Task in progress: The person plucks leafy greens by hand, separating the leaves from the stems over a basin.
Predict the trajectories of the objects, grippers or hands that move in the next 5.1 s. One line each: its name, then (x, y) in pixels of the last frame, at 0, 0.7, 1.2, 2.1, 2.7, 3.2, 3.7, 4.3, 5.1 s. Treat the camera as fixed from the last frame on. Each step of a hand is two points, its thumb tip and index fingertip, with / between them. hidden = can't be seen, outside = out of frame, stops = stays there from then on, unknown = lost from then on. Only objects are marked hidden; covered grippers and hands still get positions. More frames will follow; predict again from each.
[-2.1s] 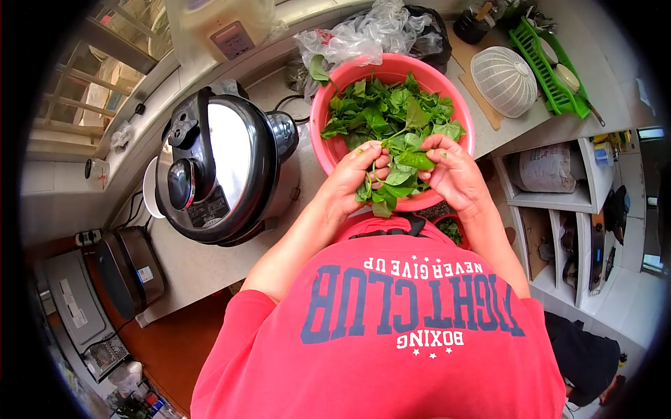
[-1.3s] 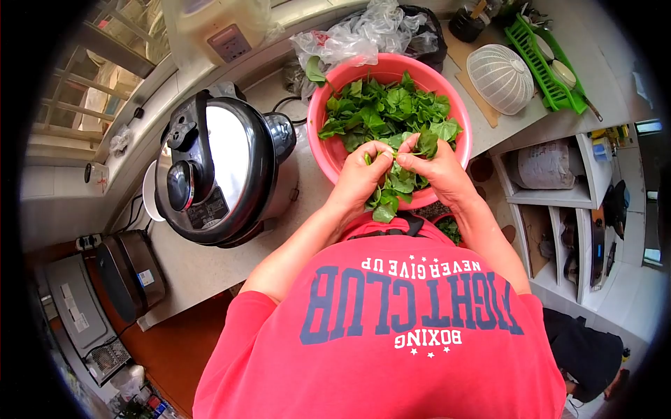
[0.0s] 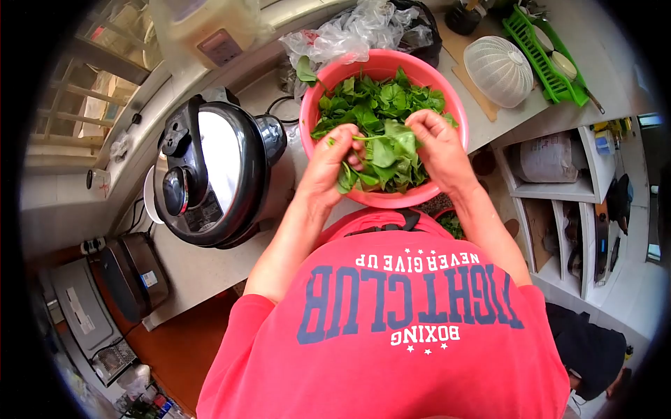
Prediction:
bunch of leafy green stems: (367, 162) (288, 174) (278, 187) (317, 184) (342, 173) (352, 158) (359, 165) (353, 166) (366, 178)
green sprig with a large leaf: hidden hidden hidden (382, 108) (399, 97) (410, 104) (387, 104) (384, 104) (403, 122)
left hand: (346, 130)/(354, 134) (250, 128)/(259, 129) (254, 139)/(253, 138) (311, 136)/(314, 134) (356, 132)/(345, 107) (371, 116)/(375, 115) (362, 126)/(362, 126) (352, 127)/(352, 127) (368, 139)/(370, 138)
right hand: (410, 128)/(408, 123) (377, 146)/(376, 139) (398, 167)/(392, 166) (406, 114)/(399, 111) (441, 91)/(432, 88) (449, 100)/(438, 96) (397, 139)/(396, 134) (385, 152)/(386, 154) (383, 150)/(380, 135)

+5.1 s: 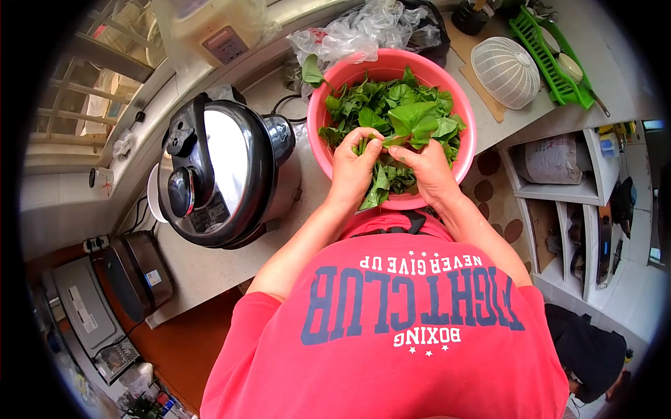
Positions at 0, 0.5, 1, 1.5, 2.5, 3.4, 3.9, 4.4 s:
bunch of leafy green stems: (375, 180) (373, 186) (364, 162) (340, 188) (367, 177) (374, 176) (378, 174) (383, 170)
green sprig with a large leaf: (413, 124) (421, 134) (397, 126) (348, 194) hidden hidden hidden hidden
left hand: (378, 140)/(380, 139) (384, 141)/(386, 140) (355, 130)/(359, 128) (321, 154)/(324, 149) (366, 141)/(368, 129) (375, 146)/(375, 142) (378, 151)/(378, 147) (379, 160)/(383, 157)
right hand: (393, 152)/(390, 137) (404, 153)/(399, 137) (429, 141)/(425, 123) (399, 125)/(394, 120) (431, 107)/(429, 94) (411, 142)/(412, 138) (412, 145)/(411, 137) (391, 152)/(391, 155)

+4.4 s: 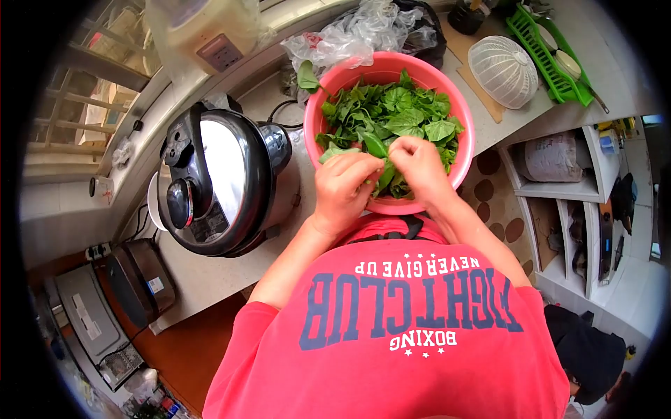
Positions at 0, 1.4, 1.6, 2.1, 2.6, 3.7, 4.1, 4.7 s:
bunch of leafy green stems: (380, 178) (362, 190) (370, 188) (370, 190) (375, 192) (350, 183) (379, 192) (384, 185)
left hand: (375, 168)/(379, 164) (351, 147)/(353, 136) (368, 148)/(367, 130) (365, 148)/(368, 148) (374, 151)/(376, 152) (346, 147)/(353, 146) (373, 150)/(374, 148) (374, 153)/(371, 154)
right hand: (388, 158)/(388, 161) (429, 114)/(428, 120) (428, 124)/(428, 129) (430, 117)/(426, 118) (400, 158)/(402, 156) (431, 145)/(430, 141) (406, 159)/(404, 152) (423, 131)/(423, 136)

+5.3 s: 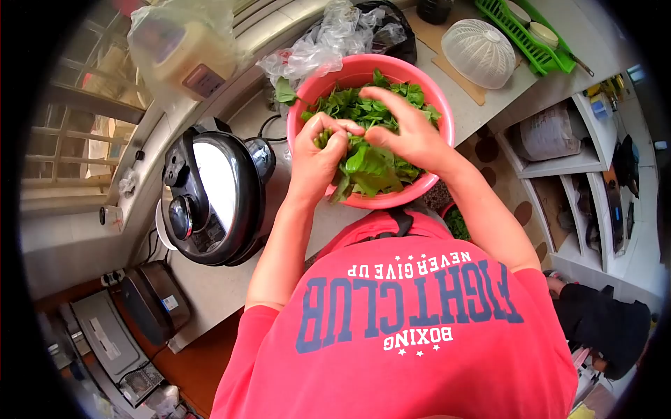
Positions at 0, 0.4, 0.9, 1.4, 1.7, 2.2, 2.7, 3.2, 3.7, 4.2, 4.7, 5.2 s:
bunch of leafy green stems: (365, 168) (375, 165) (489, 218) (516, 239) (511, 263) (489, 259) (474, 227) hidden hidden hidden hidden hidden
left hand: (343, 131)/(342, 136) (366, 114)/(366, 119) (487, 169)/(480, 176) (521, 228)/(525, 233) (523, 256)/(524, 257) (502, 259)/(501, 258) (468, 249)/(469, 249) (483, 235)/(486, 239) (372, 195)/(378, 194) (311, 176)/(317, 173) (340, 148)/(341, 140) (342, 146)/(333, 135)
right hand: (365, 135)/(369, 94) (367, 171)/(360, 144) (494, 227)/(499, 220) (520, 242)/(519, 237) (515, 261)/(516, 255) (493, 254)/(494, 250) (485, 228)/(489, 232) (496, 232)/(494, 230) (434, 142)/(428, 141) (344, 163)/(335, 155) (389, 120)/(390, 124) (397, 141)/(397, 140)

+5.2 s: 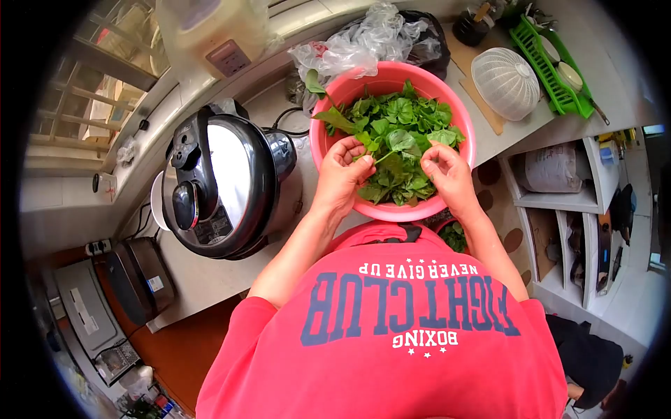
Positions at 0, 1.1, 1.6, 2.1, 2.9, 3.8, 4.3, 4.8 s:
thin leafy green sprigs: (386, 152) (388, 164) (382, 139) (365, 142) (414, 162) (371, 142) (373, 160) (358, 173)
left hand: (370, 156)/(360, 143) (389, 175)/(386, 155) (384, 168)/(383, 160) (350, 142)/(351, 136) (410, 166)/(409, 156) (348, 116)/(361, 117) (353, 120)/(370, 119) (336, 148)/(348, 142)
right hand: (424, 162)/(424, 161) (400, 177)/(401, 172) (425, 151)/(424, 153) (463, 150)/(456, 145) (430, 154)/(427, 154) (419, 174)/(418, 162) (372, 183)/(373, 167) (397, 187)/(397, 183)

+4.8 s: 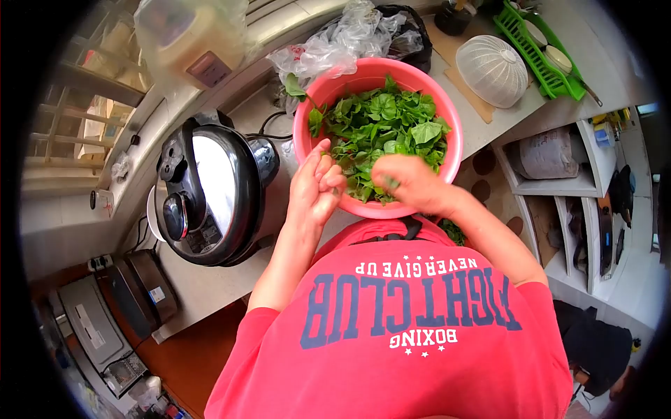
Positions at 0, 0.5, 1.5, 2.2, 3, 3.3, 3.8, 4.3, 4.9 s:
thin leafy green sprigs: (341, 173) (314, 178) (360, 158) (357, 158) (359, 158) (361, 170) (341, 163) (360, 174) (327, 178)
left hand: (317, 150)/(328, 143) (323, 176)/(324, 168) (351, 158)/(349, 153) (346, 157)/(344, 154) (358, 171)/(358, 168) (354, 163)/(350, 160) (339, 161)/(334, 156) (353, 165)/(349, 159) (296, 178)/(309, 180)
right hand: (379, 184)/(379, 180) (365, 139)/(372, 131) (397, 146)/(400, 148) (387, 159)/(387, 157) (369, 169)/(371, 163) (371, 165)/(370, 161) (400, 148)/(400, 145) (375, 180)/(373, 182) (398, 156)/(403, 150)

